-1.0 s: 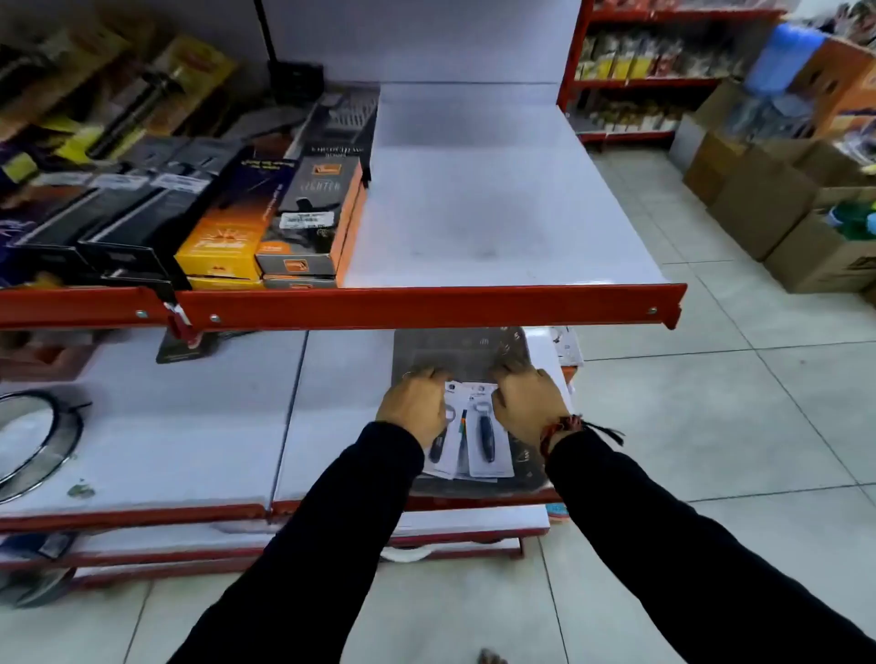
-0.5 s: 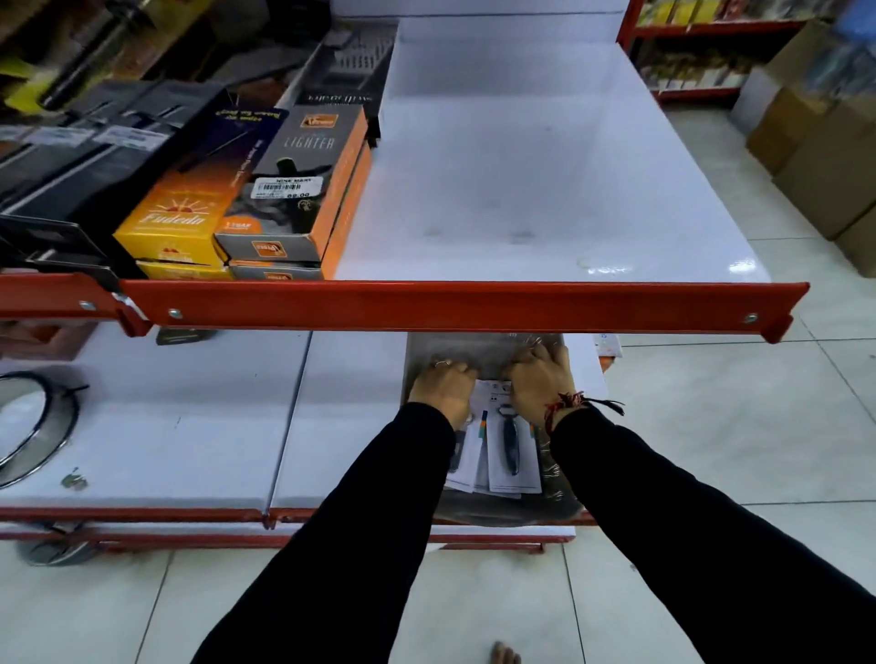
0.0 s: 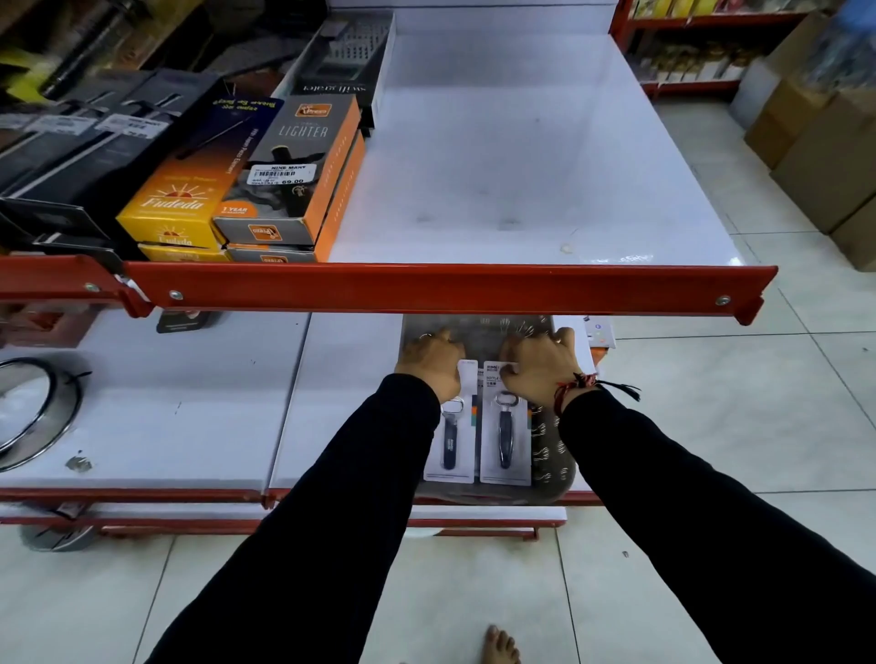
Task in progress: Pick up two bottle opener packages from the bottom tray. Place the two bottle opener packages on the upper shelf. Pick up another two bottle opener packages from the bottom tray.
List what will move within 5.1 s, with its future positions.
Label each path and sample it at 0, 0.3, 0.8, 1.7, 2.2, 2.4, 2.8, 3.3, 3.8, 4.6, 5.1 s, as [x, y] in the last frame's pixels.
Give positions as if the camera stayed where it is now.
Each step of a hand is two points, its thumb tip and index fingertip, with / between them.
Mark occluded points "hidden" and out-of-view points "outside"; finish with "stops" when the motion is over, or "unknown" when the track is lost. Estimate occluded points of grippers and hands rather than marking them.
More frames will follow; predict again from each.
flat black-handled bottle opener package: [452, 423] [451, 423] [454, 444] [412, 181] [425, 223] [424, 225] [420, 218] [413, 206] stops
rounded dark-handled bottle opener package: [505, 424] [508, 423] [590, 447] [510, 178] [493, 220] [491, 220] [497, 212] stops
white-handled bottle opener package: hidden hidden [444, 418] [444, 418] [444, 418] [444, 418] [444, 418] [444, 418] [453, 425] [443, 414] [479, 403]
white-handled bottle opener package: hidden hidden [490, 426] [490, 426] [490, 426] [490, 426] [490, 426] [490, 426] [490, 426] [512, 424] [698, 463]
left hand: [447, 370]/[455, 358] [441, 369]/[451, 361] [428, 352]/[451, 332] [395, 80]/[402, 83] [404, 139]/[408, 154] [404, 153]/[413, 155] [486, 197]/[450, 218] [441, 395]/[445, 372] [446, 388]/[450, 363] [420, 376]/[443, 351] [466, 316]/[507, 252]
right hand: [512, 367]/[512, 367] [525, 371]/[506, 352] [606, 382]/[586, 339] [515, 91]/[497, 89] [496, 145]/[493, 145] [501, 140]/[490, 136] [584, 223]/[557, 210] [522, 399]/[515, 387] [502, 387]/[504, 372] [528, 371]/[513, 347] [773, 319]/[692, 288]

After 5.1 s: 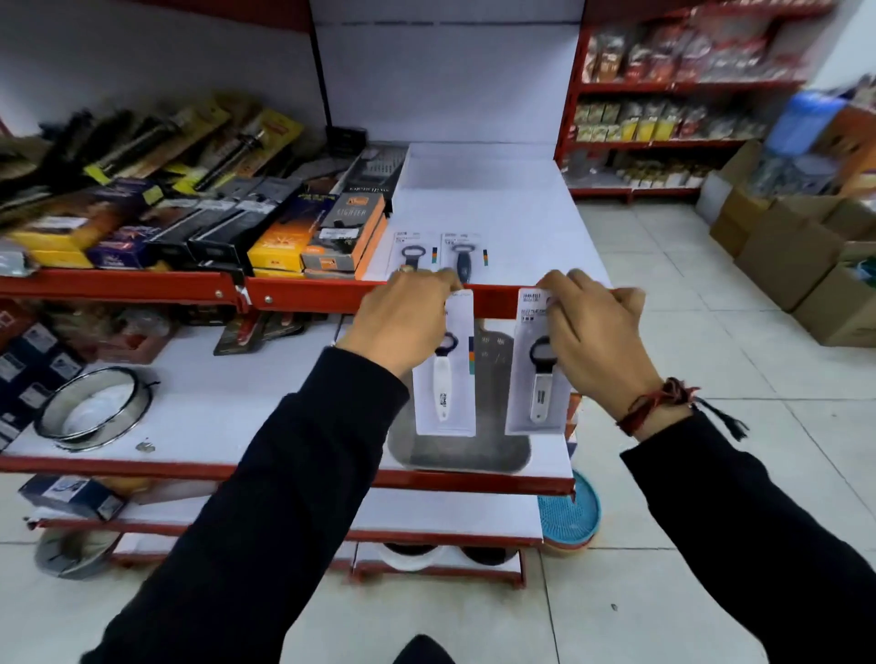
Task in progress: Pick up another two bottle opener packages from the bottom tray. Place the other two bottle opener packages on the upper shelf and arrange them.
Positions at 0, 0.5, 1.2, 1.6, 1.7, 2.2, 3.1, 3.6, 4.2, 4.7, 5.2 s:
flat black-handled bottle opener package: [413, 255] [413, 255] [413, 255] [413, 255] [413, 255] [405, 259] [409, 260] [405, 249] [400, 234] stops
white-handled bottle opener package: [445, 364] [505, 192] [512, 264] [511, 264] [511, 264] hidden hidden [512, 260] [509, 263] stops
white-handled bottle opener package: [541, 363] [574, 203] [563, 269] [560, 266] [560, 266] hidden hidden [561, 261] [563, 263] [554, 265] [555, 264]
left hand: [433, 299]/[456, 271] [496, 107]/[503, 107] [499, 220]/[517, 225] [473, 220]/[483, 212] [449, 231]/[455, 216] [417, 282]/[416, 252] [417, 279]/[411, 252] [515, 256]/[504, 225] [515, 283]/[510, 249] stops
right hand: [568, 293]/[543, 286] [588, 134]/[572, 145] [561, 226]/[546, 231] [525, 220]/[520, 214] [499, 230]/[497, 216] [459, 280]/[455, 245] [456, 281]/[453, 249] [554, 260]/[549, 234] [561, 277]/[551, 251] [552, 284]/[544, 255] [556, 284]/[547, 255]

